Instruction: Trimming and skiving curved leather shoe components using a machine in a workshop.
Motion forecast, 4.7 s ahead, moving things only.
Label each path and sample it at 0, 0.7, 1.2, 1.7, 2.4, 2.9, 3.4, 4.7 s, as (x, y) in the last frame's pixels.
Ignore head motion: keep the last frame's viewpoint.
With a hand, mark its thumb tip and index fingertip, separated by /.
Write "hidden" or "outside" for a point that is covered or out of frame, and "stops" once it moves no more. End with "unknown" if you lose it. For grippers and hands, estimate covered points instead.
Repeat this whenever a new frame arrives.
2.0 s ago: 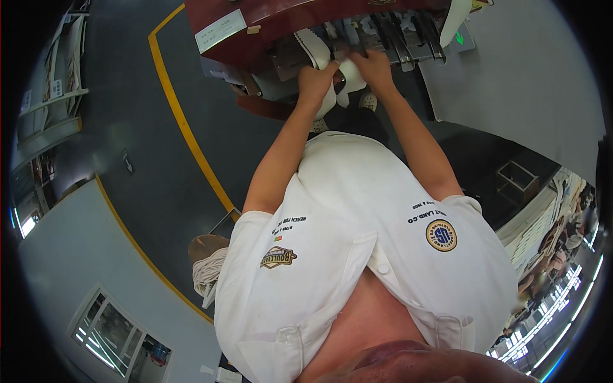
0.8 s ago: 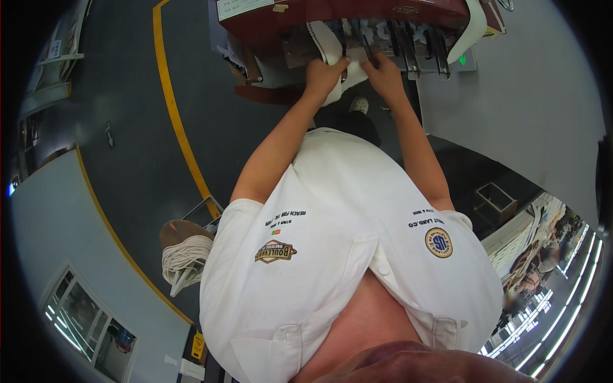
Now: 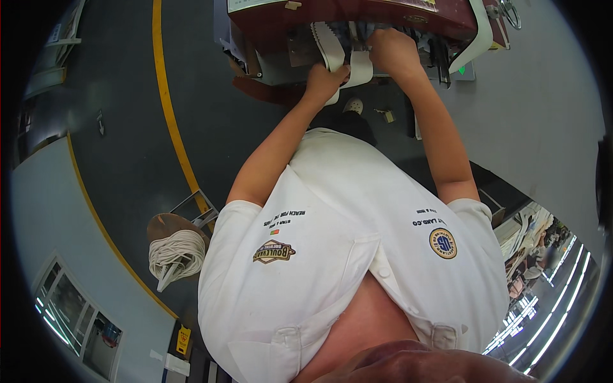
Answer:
black-handled thin tool: (369, 49) (364, 41) (381, 59) (368, 71) hidden hidden (368, 58) hidden
white serrated leather strip: hidden hidden (344, 73) (343, 75) (381, 86) (367, 89) (356, 81) (357, 73)
white serrated leather strip: (329, 50) (322, 63) (329, 69) (323, 61) (325, 60) (335, 56) (333, 56) (350, 37)
left hand: (348, 70)/(345, 72) (340, 82)/(345, 72) (353, 98)/(357, 90) (351, 89)/(353, 84) (336, 72)/(342, 72) (349, 67)/(349, 74) (348, 65)/(345, 71) (353, 53)/(340, 59)
right hand: (378, 49)/(370, 44) (370, 57)/(366, 49) (355, 68)/(359, 64) (351, 82)/(349, 82) (387, 77)/(381, 82) (370, 73)/(366, 77) (357, 63)/(361, 72) (360, 52)/(371, 62)

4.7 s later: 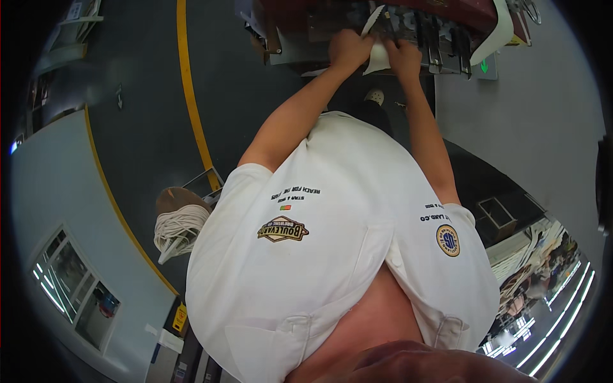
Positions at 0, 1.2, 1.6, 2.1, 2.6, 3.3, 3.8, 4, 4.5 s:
black-handled thin tool: hidden hidden hidden hidden hidden (402, 39) (377, 57) (383, 64) hidden
white serrated leather strip: (377, 59) (385, 49) (387, 54) (383, 53) (384, 56) (382, 52) (381, 49) (381, 49) hidden
white serrated leather strip: hidden hidden hidden hidden hidden (369, 67) (361, 79) (390, 81) (429, 98)
white serrated leather strip: (372, 22) (367, 37) (373, 35) (363, 40) (363, 43) (359, 45) (355, 47) (322, 58) (310, 54)
left hand: (374, 38)/(360, 44) (373, 53)/(368, 53) (382, 53)/(379, 53) (378, 55)/(375, 56) (378, 58)/(375, 58) (377, 67)/(378, 77) (354, 54)/(371, 66) (323, 47)/(333, 46) (318, 60)/(323, 58)
right hand: (381, 37)/(392, 49) (400, 29)/(392, 23) (398, 33)/(392, 28) (397, 33)/(395, 30) (393, 31)/(392, 30) (385, 45)/(389, 39) (367, 71)/(364, 65) (381, 88)/(378, 86) (424, 94)/(417, 90)

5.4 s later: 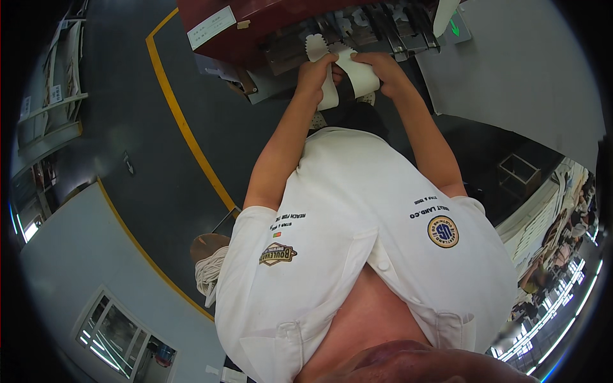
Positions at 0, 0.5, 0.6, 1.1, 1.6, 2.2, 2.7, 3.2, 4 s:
black-handled thin tool: hidden (350, 40) (351, 42) (355, 47) (352, 45) (375, 58) (352, 58) (360, 65) (360, 51)
white serrated leather strip: (361, 77) (347, 72) (346, 70) (345, 71) (341, 71) (338, 56) (338, 56) hidden hidden
white serrated leather strip: (320, 57) (321, 57) (322, 54) (327, 50) (328, 45) (313, 68) (325, 70) (345, 74) (350, 73)
left hand: (337, 57)/(338, 63) (337, 60)/(334, 67) (336, 62)/(331, 68) (333, 57)/(325, 64) (334, 54)/(324, 61) (320, 62)/(321, 67) (331, 64)/(334, 65) (337, 63)/(337, 67) (334, 54)/(337, 63)
right hand: (354, 55)/(349, 61) (340, 47)/(349, 54) (340, 48)/(349, 56) (343, 50)/(353, 59) (343, 47)/(355, 57) (364, 61)/(369, 68) (345, 69)/(342, 69) (352, 75)/(354, 80) (354, 61)/(354, 68)

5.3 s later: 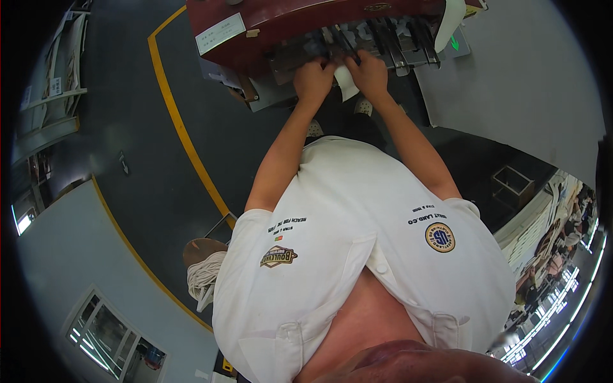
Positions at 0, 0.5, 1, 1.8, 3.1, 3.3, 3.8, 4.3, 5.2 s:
black-handled thin tool: (351, 51) (349, 46) (471, 22) (408, 102) (355, 44) (340, 56) (446, 98) (508, 140) (397, 93)
white serrated leather strip: (346, 81) (342, 74) (339, 70) hidden hidden hidden hidden hidden hidden
stack of white leather strips: (450, 23) (450, 23) (449, 25) (383, 81) (298, 58) (299, 76) (300, 75) (424, 52) (425, 30)
white serrated leather strip: hidden hidden hidden hidden hidden hidden (344, 68) (492, 156) (384, 109)
left hand: (337, 63)/(329, 66) (332, 54)/(326, 63) (329, 85)/(327, 89) (356, 7)/(384, 10) (340, 107)/(342, 90) (338, 99)/(340, 85) (322, 85)/(322, 65) (460, 5)/(472, 5) outside
right hand: (347, 59)/(358, 63) (347, 56)/(357, 59) (456, 14)/(466, 12) (392, 109)/(391, 104) (329, 66)/(332, 53) (324, 74)/(323, 65) (351, 79)/(344, 75) (493, 150)/(488, 141) (391, 103)/(396, 116)

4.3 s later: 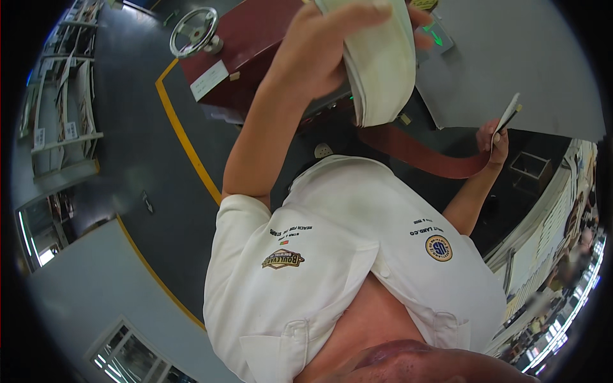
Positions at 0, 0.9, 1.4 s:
black-handled thin tool: (506, 123) (385, 103) (348, 98)
stack of white leather strips: (380, 57) (383, 35) (383, 35)
white serrated leather strip: (493, 144) (376, 121) (340, 113)
left hand: outside outside (323, 94)/(327, 104)
right hand: (492, 137)/(486, 129) (381, 114)/(389, 125) (339, 103)/(342, 112)

